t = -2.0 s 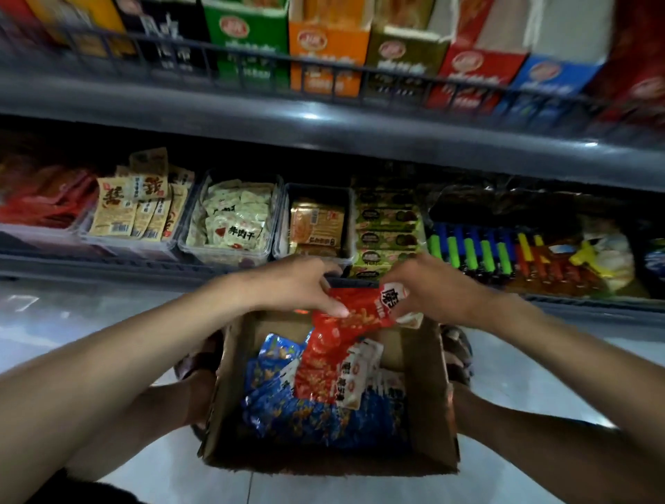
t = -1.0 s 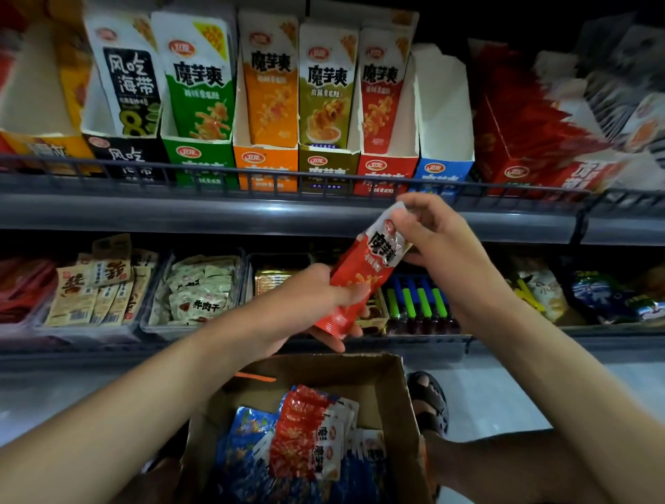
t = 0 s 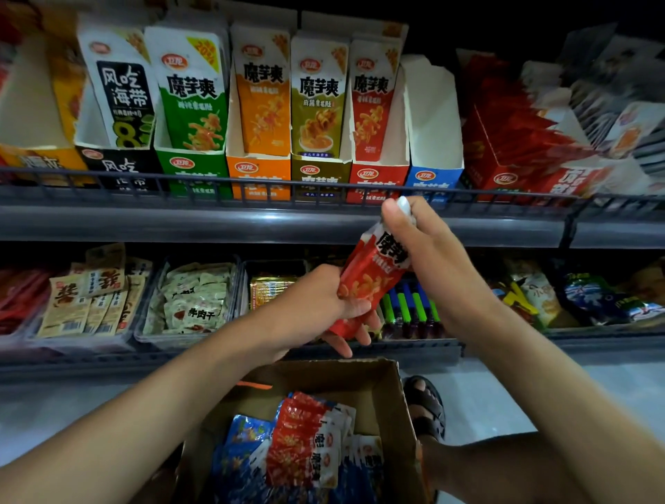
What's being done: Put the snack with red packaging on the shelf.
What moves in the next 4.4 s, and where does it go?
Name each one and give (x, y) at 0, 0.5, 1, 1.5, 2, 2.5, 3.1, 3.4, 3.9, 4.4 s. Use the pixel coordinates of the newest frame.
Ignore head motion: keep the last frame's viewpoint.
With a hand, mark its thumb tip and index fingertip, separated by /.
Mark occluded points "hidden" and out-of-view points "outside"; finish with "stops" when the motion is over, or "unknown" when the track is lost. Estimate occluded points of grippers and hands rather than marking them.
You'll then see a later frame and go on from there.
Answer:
bunch of red snack packets: (372, 270) (362, 266) (361, 267) (364, 260) (392, 191) (440, 42) (377, 110) (374, 114) (368, 115) (368, 114)
left hand: (371, 302)/(375, 299) (366, 303)/(374, 292) (363, 312)/(373, 303) (371, 290)/(372, 288) (385, 230)/(388, 230) (369, 154)/(362, 131) (368, 154)/(363, 158) stops
right hand: (382, 206)/(378, 217) (375, 251)/(383, 220) (371, 252)/(379, 215) (376, 250)/(386, 220) (410, 190)/(415, 180) (445, 50)/(471, 35) (377, 103)/(383, 83) (375, 101)/(369, 71) (383, 85)/(372, 70) (374, 113)/(363, 109)

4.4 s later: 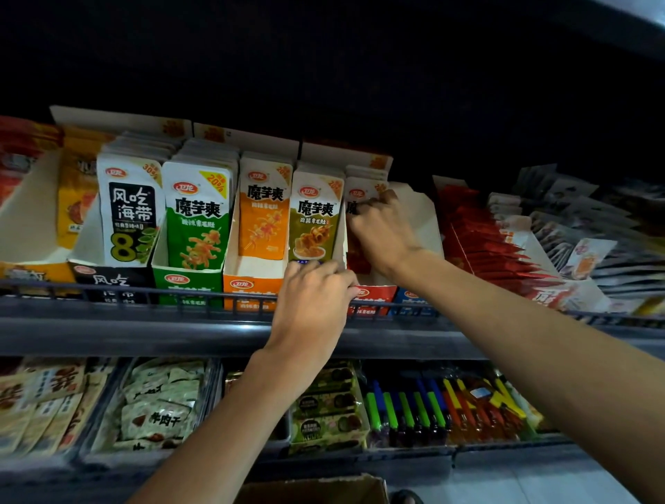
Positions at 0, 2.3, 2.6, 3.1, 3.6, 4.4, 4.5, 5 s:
left hand: (360, 274)/(356, 272) outside/(153, 494) (250, 498)/(264, 461) (291, 441)/(295, 418) (313, 496)/(316, 475) (348, 465)/(347, 460) stops
right hand: (363, 228)/(353, 223) outside outside/(298, 501) (352, 429)/(345, 405) (358, 417)/(357, 408) (326, 397)/(344, 355) (331, 389)/(347, 352) (330, 389)/(349, 363)

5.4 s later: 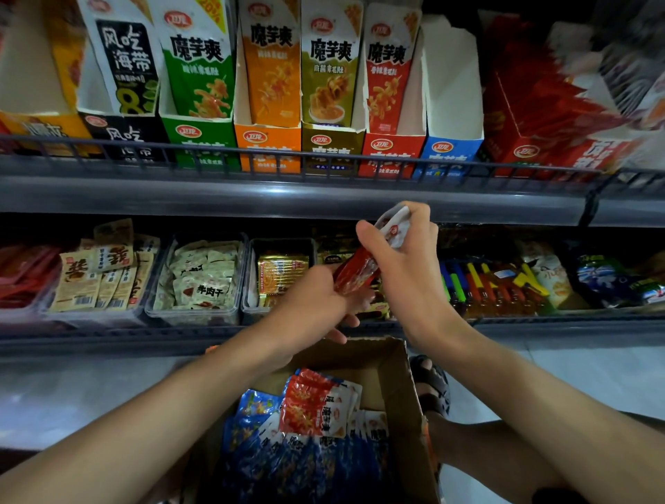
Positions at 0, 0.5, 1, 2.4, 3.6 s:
bunch of red snack packets: (369, 256) (365, 263) (379, 247) (389, 81) (384, 82)
left hand: (376, 290)/(372, 282) (368, 287)/(368, 291) (378, 273)/(380, 274) (377, 132)/(372, 132) (377, 132)/(374, 127)
right hand: (363, 219)/(388, 215) (384, 242)/(378, 226) (392, 239)/(388, 232) (386, 70)/(395, 52) (396, 84)/outside

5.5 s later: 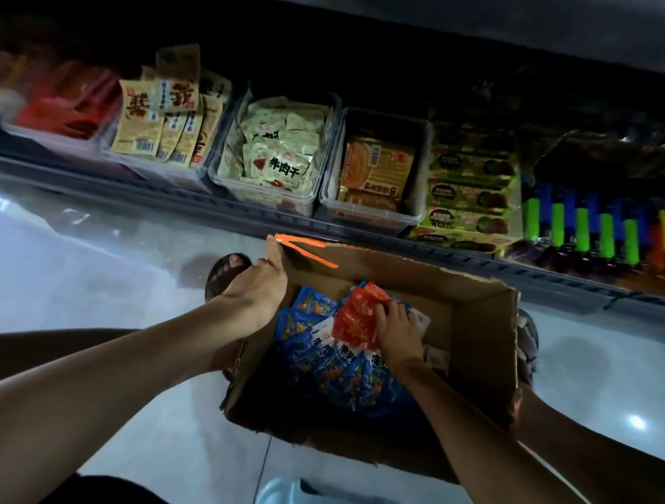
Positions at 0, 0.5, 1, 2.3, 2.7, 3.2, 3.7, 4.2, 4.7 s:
bunch of red snack packets: hidden (367, 318) (370, 320) (617, 155) (617, 172) (658, 144) (664, 125) (660, 149) (649, 157)

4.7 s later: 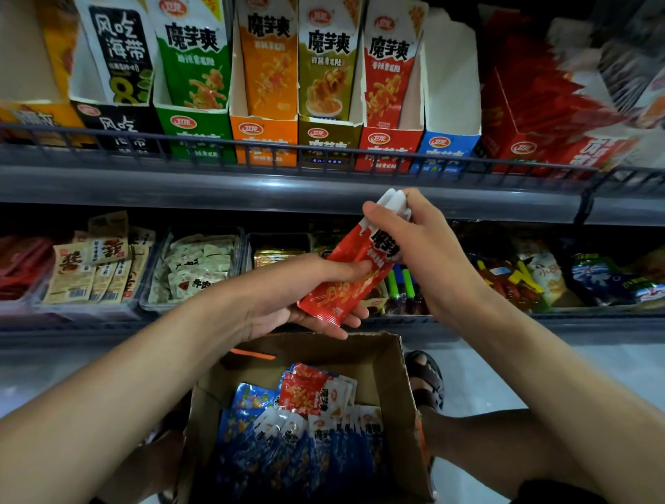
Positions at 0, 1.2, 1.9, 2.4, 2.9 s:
bunch of red snack packets: (354, 262) (425, 170) (419, 32) (388, 67) (383, 67)
left hand: (374, 272)/(369, 290) (406, 210)/(408, 218) (379, 128)/(369, 127) (380, 123)/(370, 122) (380, 124)/(371, 122)
right hand: (368, 201)/(373, 210) (433, 180)/(433, 166) (419, 41)/(453, 41) (385, 66)/(386, 36) (403, 47)/outside

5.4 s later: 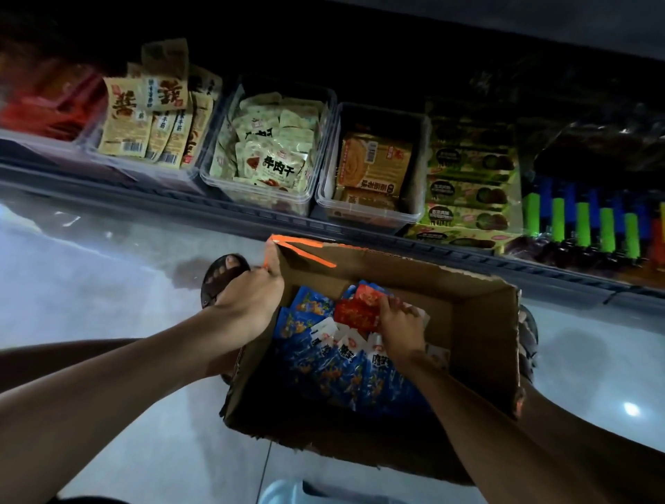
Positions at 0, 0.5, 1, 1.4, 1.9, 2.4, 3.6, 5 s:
bunch of red snack packets: (369, 316) (394, 311) (619, 239) (639, 152) outside outside outside hidden
right hand: (389, 326)/(384, 301) (404, 324)/(400, 309) outside/(652, 186) outside outside outside outside unknown

